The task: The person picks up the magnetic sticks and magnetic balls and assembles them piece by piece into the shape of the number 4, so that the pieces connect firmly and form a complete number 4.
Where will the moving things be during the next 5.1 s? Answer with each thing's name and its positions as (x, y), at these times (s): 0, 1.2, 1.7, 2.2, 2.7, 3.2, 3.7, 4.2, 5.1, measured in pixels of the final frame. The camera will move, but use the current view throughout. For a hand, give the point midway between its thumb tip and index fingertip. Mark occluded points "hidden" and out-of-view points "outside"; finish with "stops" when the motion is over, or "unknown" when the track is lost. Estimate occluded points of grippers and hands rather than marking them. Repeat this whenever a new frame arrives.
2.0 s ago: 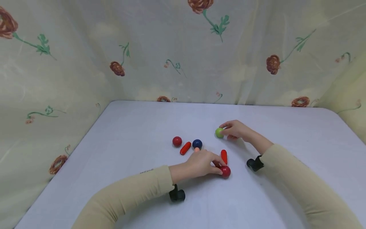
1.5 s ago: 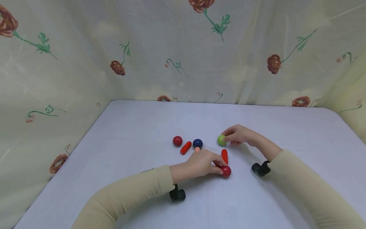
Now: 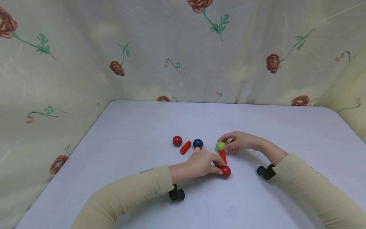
red magnetic stick: (186, 148) (186, 148) (186, 148) (186, 148) (186, 147) (186, 150) (189, 153) (197, 163) (219, 186)
left hand: (225, 166) (225, 166) (211, 151) (189, 139) (191, 146) (190, 148) (193, 151) (201, 160) (221, 181)
right hand: (222, 144) (225, 143) (229, 146) (226, 163) stops

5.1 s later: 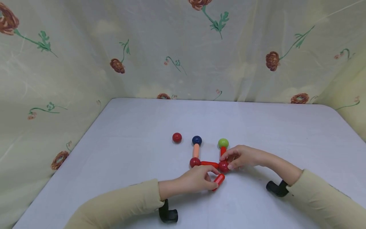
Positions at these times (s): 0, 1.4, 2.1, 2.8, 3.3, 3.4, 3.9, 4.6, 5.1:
red magnetic stick: (218, 182) (223, 182) (224, 182) (224, 182) (224, 182) (224, 182) (222, 178) stops
red magnetic ball: (177, 137) (177, 137) (177, 137) (177, 137) (177, 137) (177, 137) (188, 139) (210, 174) (216, 187)
left hand: (220, 177) (224, 178) (223, 176) (190, 130) (183, 135) (183, 136) (193, 138) (213, 171) (219, 184)

